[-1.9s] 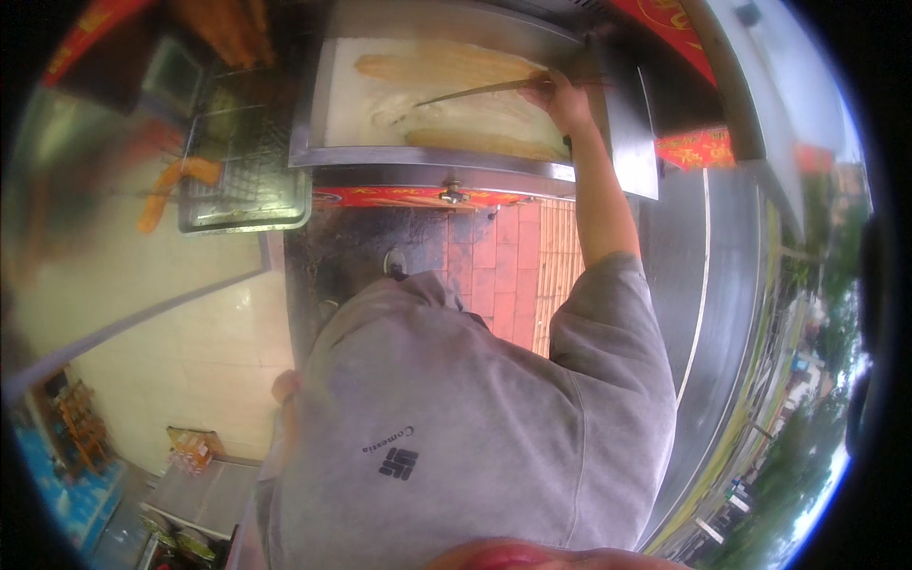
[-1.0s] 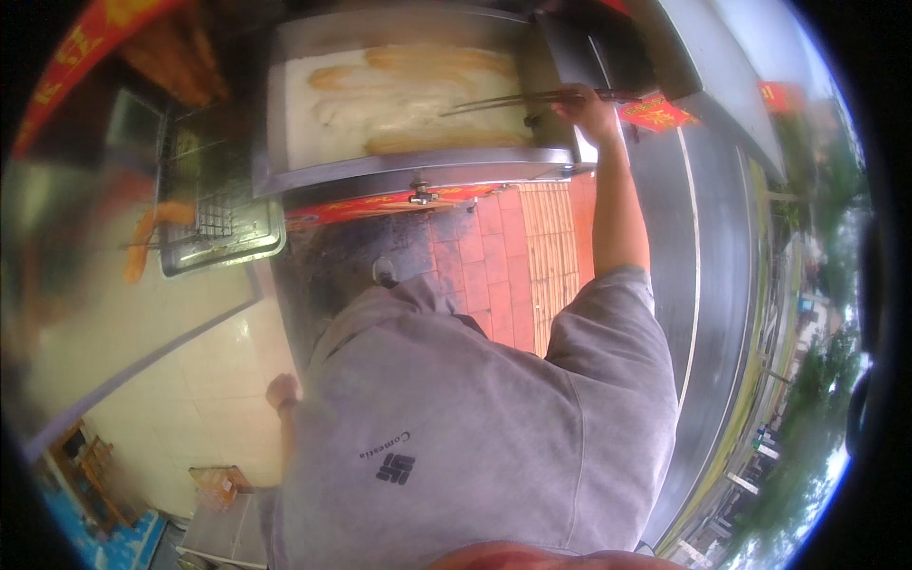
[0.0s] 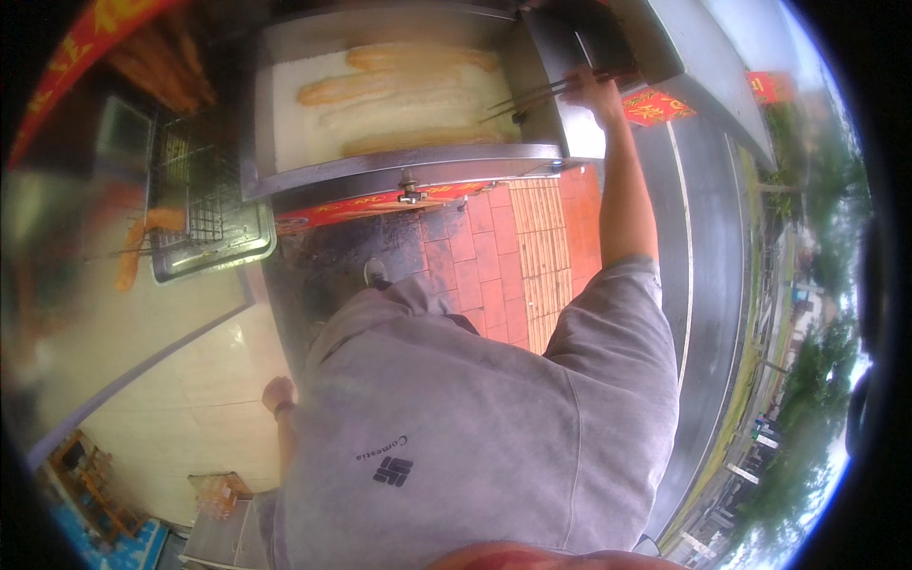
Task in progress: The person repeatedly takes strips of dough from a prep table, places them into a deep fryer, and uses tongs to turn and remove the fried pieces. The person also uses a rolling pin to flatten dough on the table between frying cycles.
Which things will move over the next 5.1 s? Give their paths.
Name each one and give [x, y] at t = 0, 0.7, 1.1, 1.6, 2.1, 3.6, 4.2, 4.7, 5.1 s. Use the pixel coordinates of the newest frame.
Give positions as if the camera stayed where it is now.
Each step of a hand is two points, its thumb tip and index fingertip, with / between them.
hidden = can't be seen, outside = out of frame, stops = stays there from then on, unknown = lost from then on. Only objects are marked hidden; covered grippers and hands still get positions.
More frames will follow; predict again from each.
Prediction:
long dark chopstick tongs: [544, 93] [483, 88] [416, 93] hidden hidden hidden hidden hidden hidden
left hand: [280, 377]/[285, 379] [280, 382]/[284, 384] [279, 388]/[285, 392] [290, 415]/[287, 418] [237, 447]/[230, 439] [60, 268]/[66, 268] [52, 152]/[59, 152] [44, 203]/[48, 203] [35, 190]/[38, 183]
right hand: [581, 68]/[570, 75] [525, 62]/[512, 70] [457, 60]/[443, 72] [267, 254]/[258, 240] [227, 314]/[222, 304] [110, 92]/[113, 90] [68, 144]/[69, 147] [47, 181]/[52, 177] [38, 181]/[43, 185]

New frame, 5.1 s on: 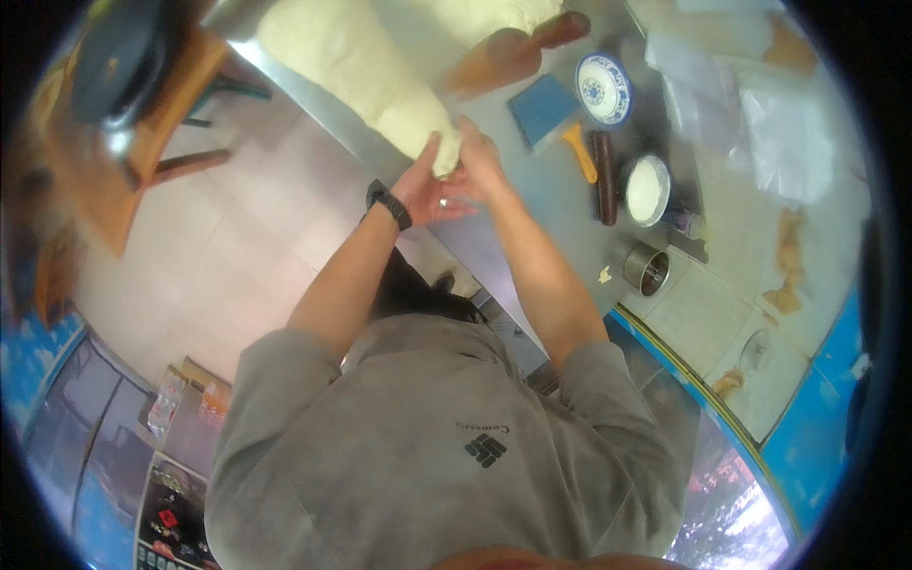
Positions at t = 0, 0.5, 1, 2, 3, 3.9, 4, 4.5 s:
long flat strip of dough: [363, 78] [541, 281] [488, 223] [539, 243] [279, 5] [622, 297] [625, 283] [469, 163]
yellow-handled pastry brush: [573, 142] [573, 142] [573, 142] [609, 301] [507, 170] [601, 350] [594, 343] [598, 322]
left hand: [441, 141]/[464, 157] [609, 363]/[616, 348] [525, 318]/[532, 310] [540, 305]/[542, 294] unknown
right hand: [457, 127]/[450, 142] [618, 345]/[614, 342] [561, 267]/[570, 252] [619, 313]/[615, 306] [497, 183]/[496, 179] [596, 360]/[592, 354] [592, 357]/[589, 351] [596, 328]/[593, 322]

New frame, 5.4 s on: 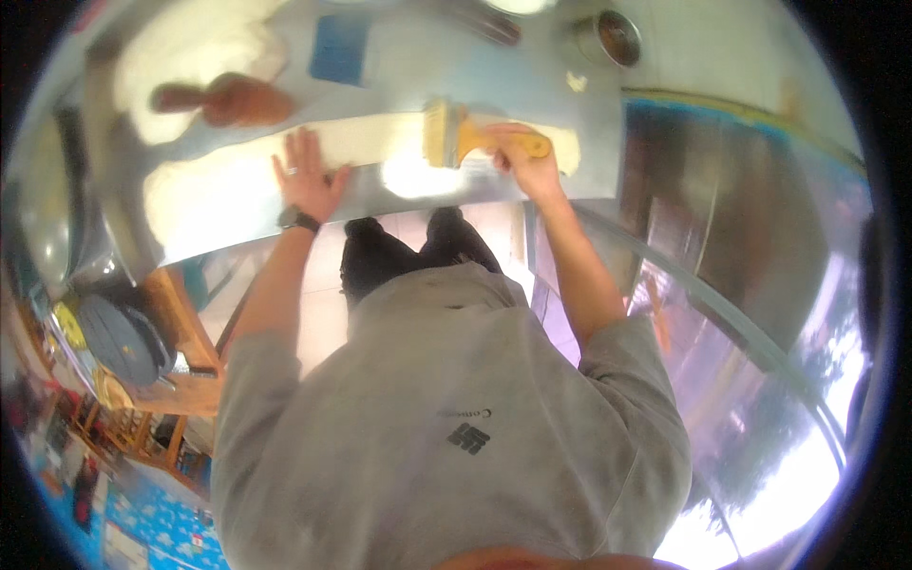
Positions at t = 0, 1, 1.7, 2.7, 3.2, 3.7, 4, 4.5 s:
long flat strip of dough: [356, 142] [411, 131] [518, 166] [421, 151] [369, 156] [344, 156] [362, 147] [422, 134]
yellow-handled pastry brush: [473, 137] [408, 26] stops
left hand: [344, 163]/[313, 130] [411, 155]/[397, 122] [216, 193]/[211, 154] [261, 160]/[269, 142] [177, 207]/[187, 176] [187, 208]/[196, 193] [204, 187]/[213, 176] [404, 167]/[405, 167]
right hand: [499, 128]/[491, 128] [560, 130]/[567, 132] [718, 199]/[720, 202] [569, 122]/[584, 106] [493, 114]/[519, 90] [429, 112]/[454, 82] [321, 129]/[342, 92] [602, 162]/[605, 156]

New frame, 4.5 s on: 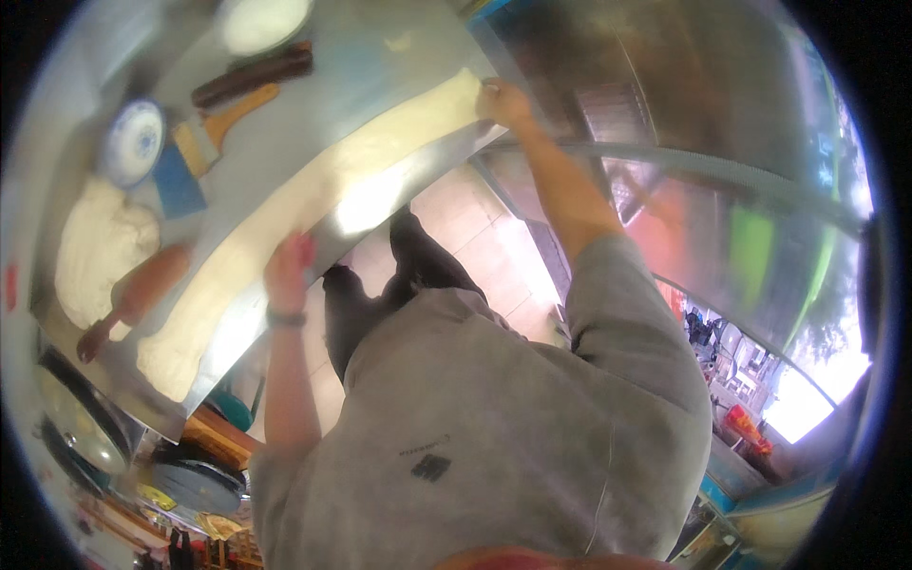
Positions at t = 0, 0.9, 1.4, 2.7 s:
long flat strip of dough: [306, 192] [340, 167] [312, 190] [265, 253]
left hand: [292, 246]/[299, 240] [332, 197]/[301, 167] [205, 313]/[215, 298] [230, 309]/[250, 307]
right hand: [486, 97]/[488, 88] [481, 64]/[496, 62] [480, 56]/[496, 52] [277, 123]/[271, 111]

